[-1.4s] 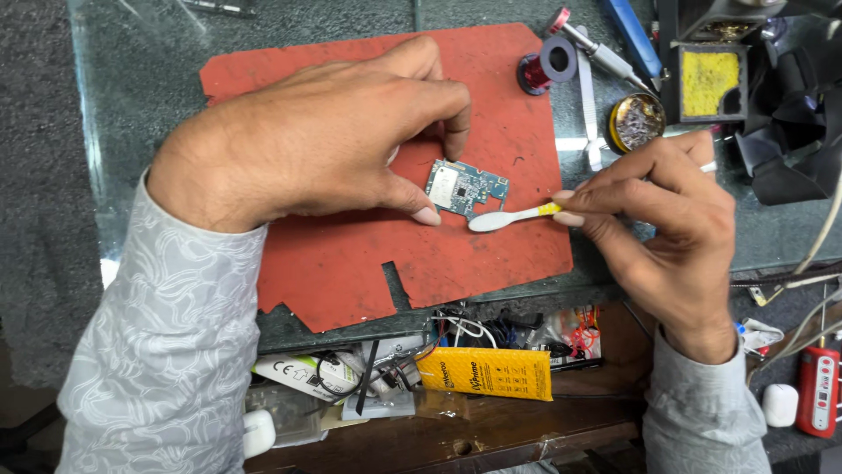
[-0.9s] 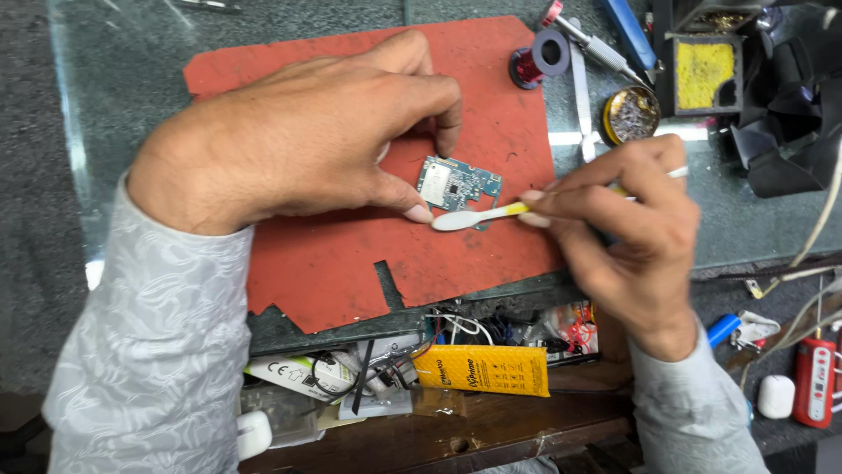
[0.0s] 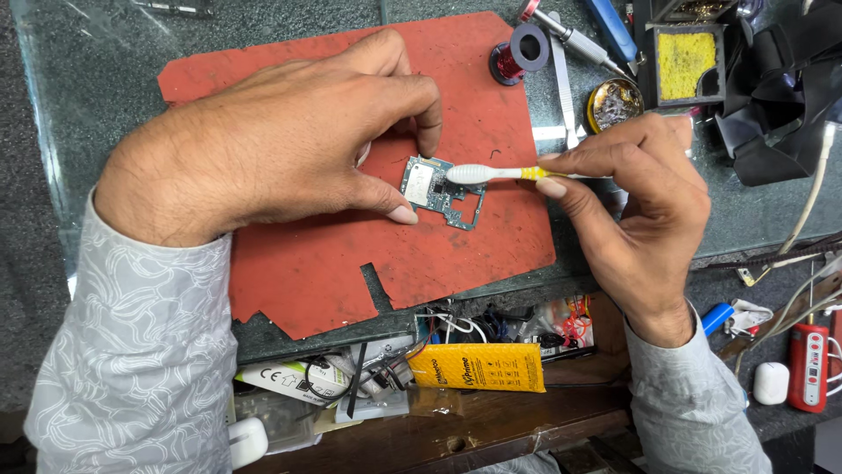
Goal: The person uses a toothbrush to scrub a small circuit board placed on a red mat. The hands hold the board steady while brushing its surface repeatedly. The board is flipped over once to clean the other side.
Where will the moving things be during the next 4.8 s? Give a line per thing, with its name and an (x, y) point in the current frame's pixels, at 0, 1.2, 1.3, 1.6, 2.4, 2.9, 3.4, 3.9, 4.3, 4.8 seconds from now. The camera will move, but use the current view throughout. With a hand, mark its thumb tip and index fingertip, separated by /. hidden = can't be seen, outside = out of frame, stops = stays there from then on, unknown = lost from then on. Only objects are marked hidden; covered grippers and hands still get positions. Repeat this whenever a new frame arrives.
white and yellow toothbrush: (533, 172) (541, 176) (546, 173) (526, 181) (494, 192) (519, 183) (489, 197) (514, 191) (509, 188) (488, 202)
small green circuit board: (443, 191) (444, 193) (447, 195) (439, 205) (434, 204) (442, 207) (441, 207) (436, 209) stops
left hand: (402, 222)/(412, 145) (414, 221)/(424, 150) (411, 218)/(425, 150) (401, 208)/(431, 159) (396, 202)/(434, 163) (404, 204)/(436, 159) (402, 208)/(437, 162) (401, 206)/(438, 163) (398, 203)/(436, 161) (392, 199)/(430, 157)
right hand: (540, 178)/(553, 159) (553, 174)/(560, 168) (555, 174)/(564, 169) (548, 179)/(543, 180) (526, 192)/(515, 193) (536, 181)/(532, 173) (509, 193)/(509, 195) (525, 189)/(520, 187) (531, 183)/(520, 181) (507, 195)/(502, 197)

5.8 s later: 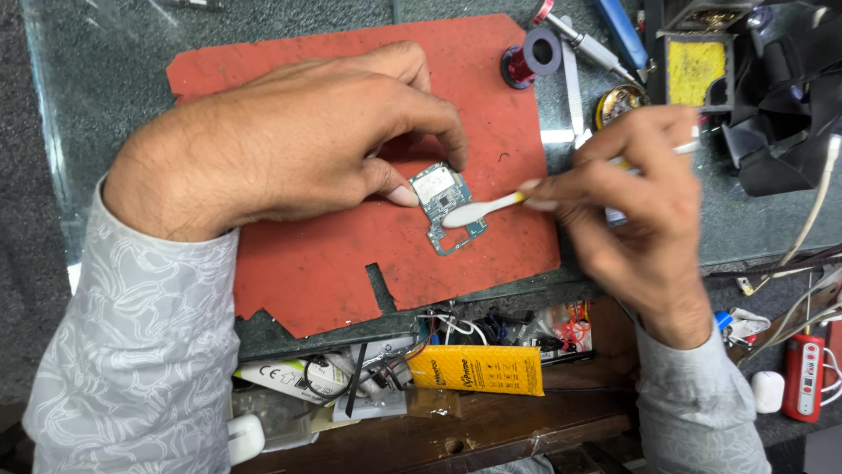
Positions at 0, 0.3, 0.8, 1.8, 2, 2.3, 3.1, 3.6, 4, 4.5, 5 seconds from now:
white and yellow toothbrush: (521, 196) (516, 198) (487, 200) (508, 210) (493, 204) (501, 200) (527, 175) (514, 205) (506, 191) (520, 188) (506, 196)
right hand: (533, 197)/(534, 199) (524, 200)/(526, 199) (516, 196)/(516, 195) (523, 207)/(517, 206) (522, 199)/(521, 201) (526, 193)/(526, 192) (544, 170)/(545, 168) (529, 203)/(525, 205) (532, 191)/(536, 193) (538, 180)/(539, 178) (523, 192)/(527, 188)

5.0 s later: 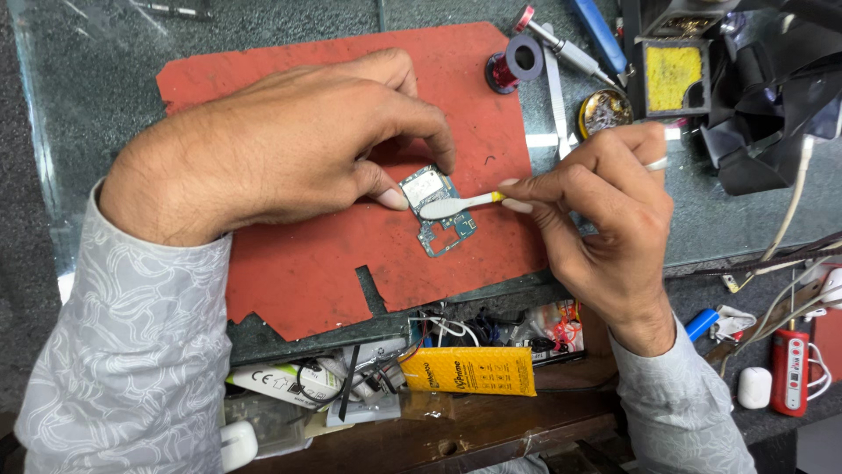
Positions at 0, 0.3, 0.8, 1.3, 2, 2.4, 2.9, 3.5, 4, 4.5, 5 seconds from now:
white and yellow toothbrush: (497, 196) (501, 198) (488, 211) (521, 178) (484, 189) (493, 201) (484, 204) (501, 176) (500, 196) (487, 212) (480, 215)
right hand: (515, 192)/(518, 188) (530, 200)/(522, 196) (505, 202)/(503, 201) (524, 176)/(533, 180) (509, 186)/(508, 181) (495, 195)/(496, 193) (496, 205)/(499, 198) (513, 181)/(518, 180) (506, 192)/(509, 191) (500, 212)/(501, 209) (493, 215)/(493, 212)

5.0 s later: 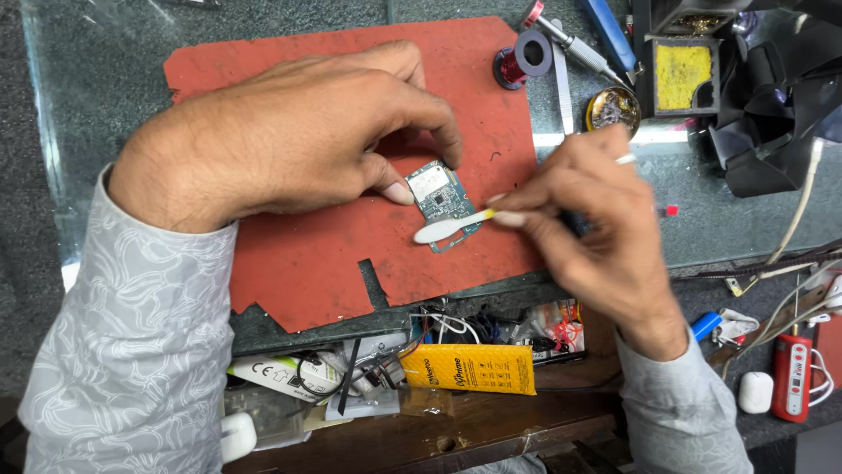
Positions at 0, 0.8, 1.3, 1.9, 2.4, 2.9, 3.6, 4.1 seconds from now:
white and yellow toothbrush: (489, 213) (507, 202) (489, 191) (476, 204) (512, 180) (519, 176) (462, 200) (501, 189)
right hand: (502, 213)/(502, 210) (524, 198)/(515, 194) (512, 187)/(517, 185) (513, 196)/(509, 194) (524, 174)/(511, 175) (521, 179)/(517, 167) (511, 198)/(492, 193) (527, 189)/(507, 187)

